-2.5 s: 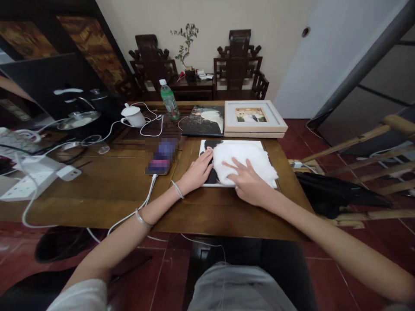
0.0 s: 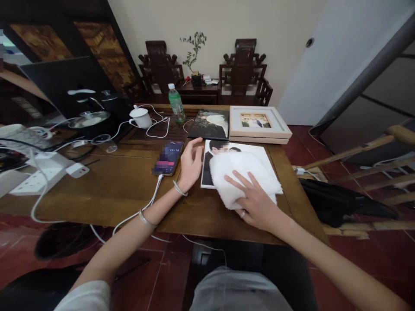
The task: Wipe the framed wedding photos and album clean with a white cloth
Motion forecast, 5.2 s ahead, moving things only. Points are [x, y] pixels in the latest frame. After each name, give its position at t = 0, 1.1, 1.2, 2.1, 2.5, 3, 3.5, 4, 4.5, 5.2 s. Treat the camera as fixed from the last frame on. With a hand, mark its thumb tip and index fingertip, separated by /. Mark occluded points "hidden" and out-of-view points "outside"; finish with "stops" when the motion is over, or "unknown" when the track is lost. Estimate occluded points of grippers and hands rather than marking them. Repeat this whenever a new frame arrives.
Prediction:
white cloth: [244, 177] [233, 151] [259, 156] [266, 153] [298, 187] [312, 165] [276, 172] [266, 159] [281, 192] [263, 151]
white wedding photo board with yellow stand: [237, 166] [237, 166] [237, 166] [240, 142] [285, 134] [241, 168] stops
left hand: [200, 147]/[203, 139] [216, 166]/[222, 161] [217, 165]/[221, 159] [210, 152]/[209, 147] [221, 157]/[228, 161] [210, 154]/[215, 157] [215, 162]/[211, 160] [214, 168]/[208, 164] [221, 173]/[216, 159] [219, 172]/[215, 158]
right hand: [239, 206]/[233, 206] [225, 158]/[220, 160] [250, 169]/[243, 166] [255, 173]/[263, 186] [287, 161]/[310, 152] [300, 179]/[306, 179] [275, 193]/[264, 195] [263, 175]/[249, 173] [284, 217]/[268, 219] [262, 165]/[248, 161]

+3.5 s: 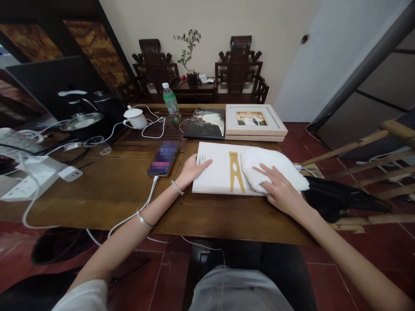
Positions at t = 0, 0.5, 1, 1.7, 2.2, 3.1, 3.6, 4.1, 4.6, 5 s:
white cloth: [272, 170] [262, 157] [277, 190] [259, 149] [279, 195] [277, 182] [262, 156] [248, 177] [246, 159] [243, 168]
left hand: [212, 161]/[208, 160] [210, 167]/[204, 163] [218, 172]/[213, 158] [215, 171]/[212, 157] [216, 171]/[213, 158] [215, 170]/[212, 157] stops
right hand: [272, 191]/[261, 193] [259, 174]/[246, 171] [281, 215]/[265, 217] [258, 163]/[245, 159] [285, 223]/[264, 221] [277, 204]/[261, 200] [253, 162]/[247, 163] [243, 198]/[227, 193] [236, 173]/[226, 169] [236, 184]/[225, 178]

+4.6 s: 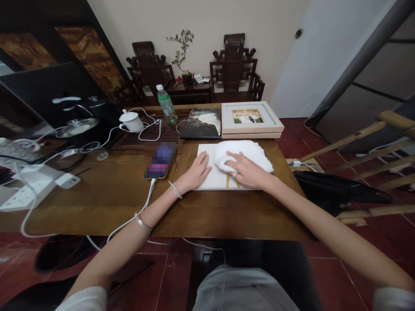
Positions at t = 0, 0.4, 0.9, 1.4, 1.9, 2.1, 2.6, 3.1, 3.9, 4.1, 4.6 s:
white cloth: [243, 157] [240, 166] [240, 160] [239, 171] [236, 154] [227, 152] [241, 173] [215, 147] [278, 179] [277, 179] [259, 146]
left hand: [211, 168]/[210, 156] [210, 167]/[210, 156] [210, 169]/[210, 157] [208, 168]/[210, 157] [208, 165]/[209, 156] [202, 155]/[205, 150] [208, 165]/[210, 155] [211, 167]/[212, 155] stops
right hand: [234, 172]/[223, 168] [234, 182]/[222, 178] [229, 171]/[220, 167] [230, 187]/[220, 183] [225, 165]/[217, 162] [217, 167]/[210, 165] [235, 186]/[225, 188] [202, 148]/[202, 150] [276, 193]/[270, 197] [274, 192]/[270, 197] [248, 145]/[252, 149]

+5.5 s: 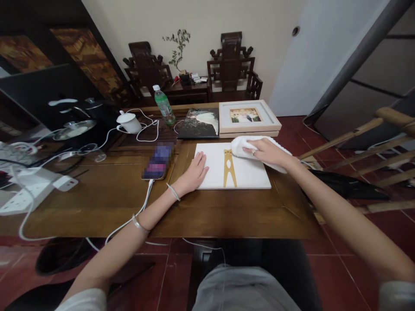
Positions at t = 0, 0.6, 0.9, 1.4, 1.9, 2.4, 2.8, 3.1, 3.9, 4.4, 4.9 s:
white cloth: [259, 150] [275, 181] [266, 166] [256, 147] [272, 176] [237, 150] [241, 183] [236, 156] [239, 173] [224, 156] [240, 165]
left hand: [208, 168]/[207, 156] [208, 168]/[206, 156] [208, 168]/[207, 156] [208, 168]/[207, 156] [208, 168]/[207, 156] [208, 168]/[207, 156] [207, 167]/[207, 156] [207, 167]/[207, 156] [207, 167]/[206, 156] [196, 153]/[201, 150] [208, 166]/[208, 155]
right hand: [246, 150]/[249, 154] [270, 195]/[264, 198] [257, 171]/[254, 172] [242, 145]/[243, 147] [262, 181]/[262, 185] [221, 156]/[217, 157] [234, 202]/[222, 203] [223, 162]/[217, 162] [228, 184]/[218, 184] [213, 171]/[204, 168] [224, 174]/[223, 177]

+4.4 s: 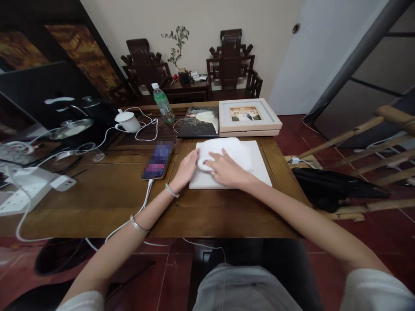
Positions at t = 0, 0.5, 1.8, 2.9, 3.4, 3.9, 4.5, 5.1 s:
white cloth: [224, 155] [241, 165] [278, 177] [274, 180] [259, 149] [264, 166] [259, 149] [271, 180]
left hand: [196, 152]/[201, 149] [208, 165]/[208, 155] [208, 167]/[207, 156] [208, 167]/[208, 156] [206, 166]/[206, 158] [205, 166]/[207, 157] [205, 164]/[207, 156] [208, 165]/[208, 153]
right hand: [213, 171]/[205, 168] [225, 174]/[224, 176] [271, 185]/[273, 192] [267, 192]/[262, 198] [246, 150]/[247, 155] [256, 179]/[245, 179] [247, 152]/[244, 155] [262, 193]/[260, 199]

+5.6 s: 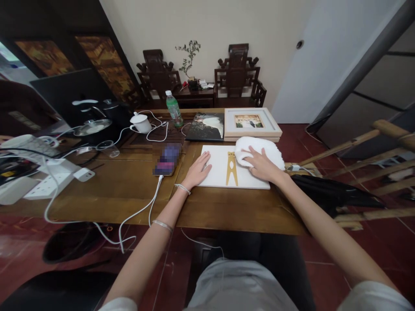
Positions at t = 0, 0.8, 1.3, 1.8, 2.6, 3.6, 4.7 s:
white cloth: [259, 153] [257, 152] [241, 179] [237, 152] [237, 155] [229, 151] [276, 184]
right hand: [254, 168]/[241, 162] [250, 163]/[239, 154] [237, 201]/[223, 198] [229, 164]/[220, 158] [227, 168]/[218, 162] [220, 153]/[214, 151] [273, 192]/[259, 188]

